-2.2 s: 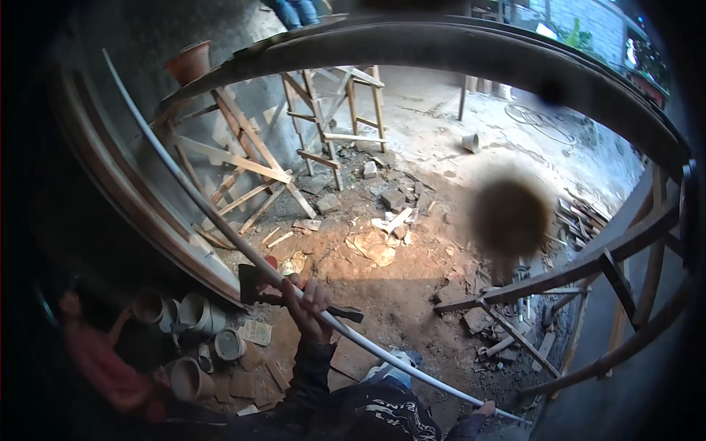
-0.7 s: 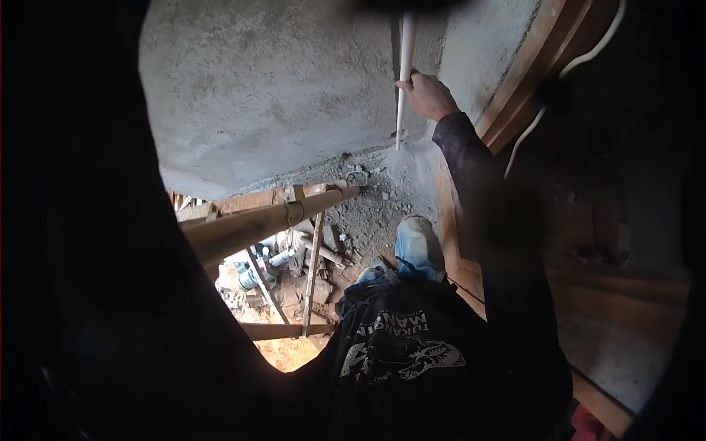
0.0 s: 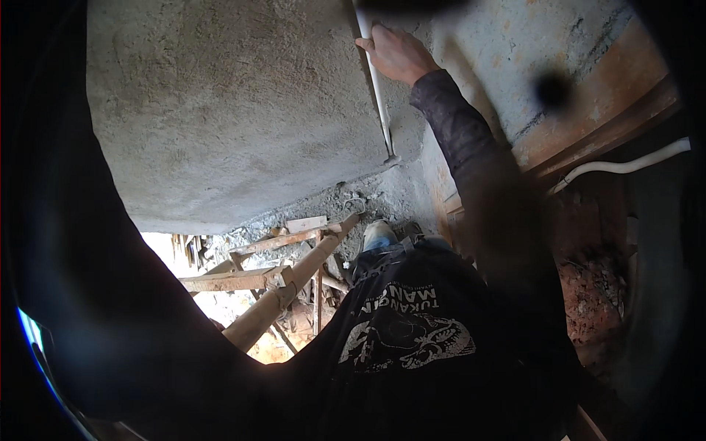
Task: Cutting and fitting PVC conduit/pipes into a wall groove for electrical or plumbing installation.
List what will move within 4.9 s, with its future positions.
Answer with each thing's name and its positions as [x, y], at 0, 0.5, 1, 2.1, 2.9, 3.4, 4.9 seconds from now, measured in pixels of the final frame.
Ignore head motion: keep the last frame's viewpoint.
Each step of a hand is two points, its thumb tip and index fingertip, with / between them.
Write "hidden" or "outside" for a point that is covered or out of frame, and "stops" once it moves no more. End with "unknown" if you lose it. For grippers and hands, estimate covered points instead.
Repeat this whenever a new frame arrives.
long white PVC pipe: [370, 57] [338, 13] outside hidden hidden hidden hidden
right hand: [358, 37]/[381, 40] [351, 49]/[367, 49] [350, 35]/[363, 36] stops

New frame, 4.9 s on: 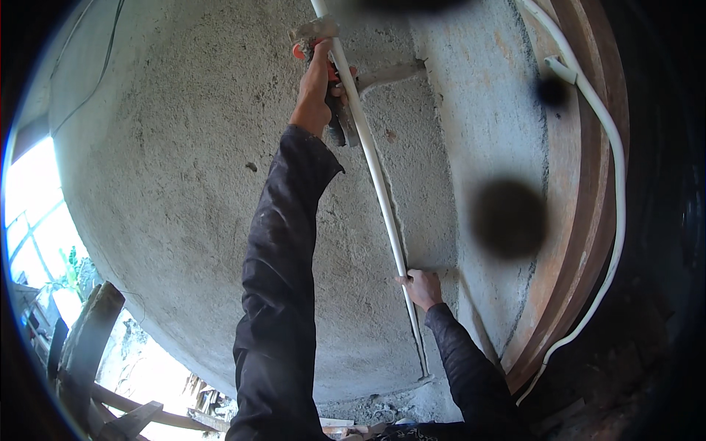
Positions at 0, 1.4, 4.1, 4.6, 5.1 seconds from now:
long white PVC pipe: [359, 116] [276, 120] hidden hidden outside
dark-handled hatchet hammer: [327, 66] [270, 132] outside outside outside
red-handled chisel: [333, 72] [280, 101] outside outside outside
left hand: [328, 39]/[344, 59] [250, 94]/[281, 111] unknown
right hand: [398, 275]/[407, 275] [258, 197]/[266, 139] outside outside outside

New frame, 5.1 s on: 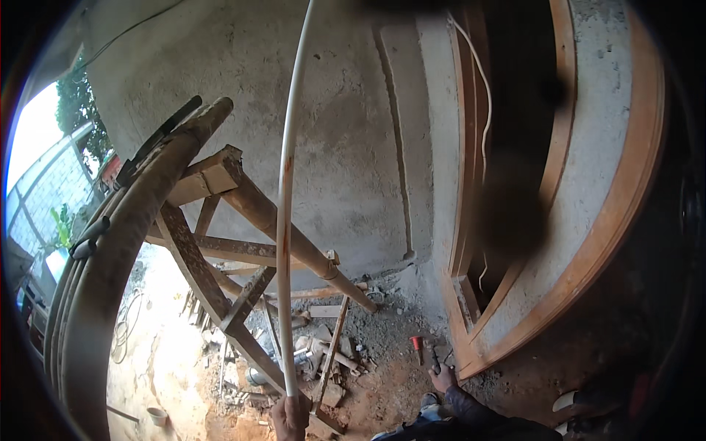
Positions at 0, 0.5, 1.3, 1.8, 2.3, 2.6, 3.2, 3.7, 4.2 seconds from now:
long white PVC pipe: [285, 232] [254, 152] [294, 412] outside outside outside outside outside outside
dark-handled hatchet hammer: [434, 359] [434, 403] outside outside outside outside outside outside outside
left hand: [286, 400]/[302, 409] [278, 421]/[290, 421] outside outside outside outside outside outside outside
right hand: [429, 369]/[436, 364] [418, 416]/[423, 417] outside outside outside outside outside outside outside

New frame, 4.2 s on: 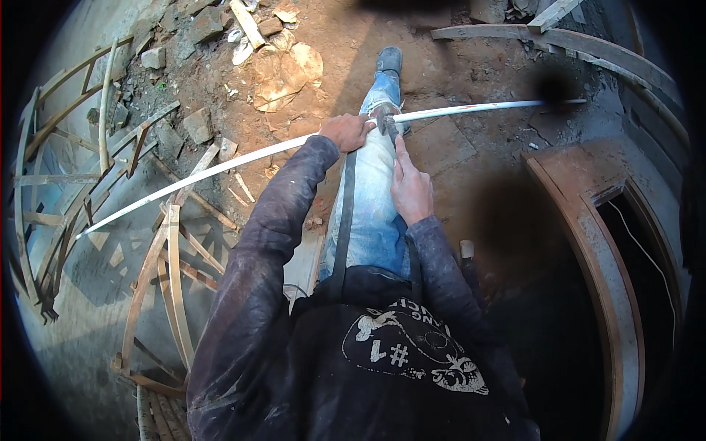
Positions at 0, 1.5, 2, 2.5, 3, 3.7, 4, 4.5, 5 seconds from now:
dark-handled hatchet hammer: [389, 128] [388, 124] [383, 124] [396, 112] [388, 138] [387, 137] [382, 136] [379, 147] [384, 136]
left hand: [372, 121]/[362, 119] [372, 117]/[360, 129] [367, 121]/[361, 137] [370, 120]/[362, 133] [364, 129]/[352, 129] [362, 134]/[352, 129] [358, 128]/[350, 124] [356, 132]/[350, 134] [359, 125]/[350, 130]
right hand: [397, 158]/[399, 131] [392, 158]/[397, 129] [389, 157]/[394, 129] [395, 139]/[406, 112] [398, 180]/[400, 152] [390, 173]/[399, 145] [386, 173]/[392, 145] [382, 181]/[387, 153] [387, 170]/[393, 143]

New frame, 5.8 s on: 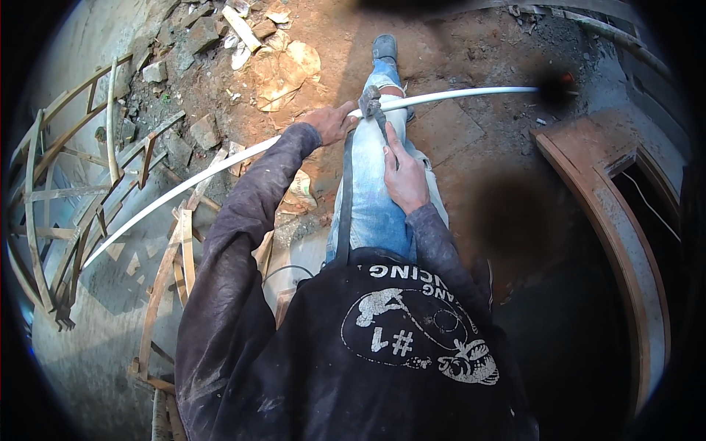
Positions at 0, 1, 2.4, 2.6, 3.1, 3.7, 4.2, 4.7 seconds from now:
dark-handled hatchet hammer: [378, 116] [375, 114] [370, 109] [372, 112] [370, 112] [372, 117] [368, 115] [368, 106]
left hand: [354, 115]/[350, 108] [354, 112]/[350, 112] [350, 111]/[347, 124] [350, 109]/[346, 122] [355, 111]/[348, 119] [353, 108]/[345, 123] [350, 110]/[348, 124] [347, 108]/[351, 119]

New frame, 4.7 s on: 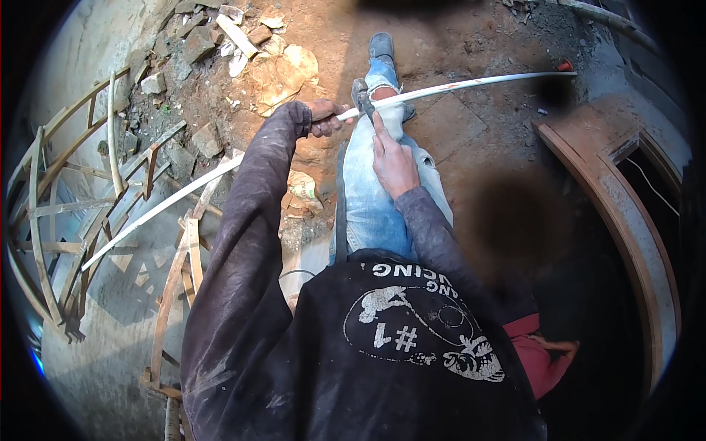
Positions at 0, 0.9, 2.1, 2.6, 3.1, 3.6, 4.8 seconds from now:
long white PVC pipe: [347, 115] [359, 119] [322, 252] outside outside [405, 39] [414, 15]
dark-handled hatchet hammer: [366, 106] hidden hidden hidden [466, 70] stops
left hand: [344, 109]/[349, 119] [371, 111]/[349, 131] [492, 216]/[486, 186] unknown
right hand: [378, 139]/[379, 113] [491, 170]/[485, 168] [573, 92]/[573, 103] outside/[473, 27] [446, 91]/[451, 106] [487, 155]/[476, 167] [495, 90]/[492, 105]

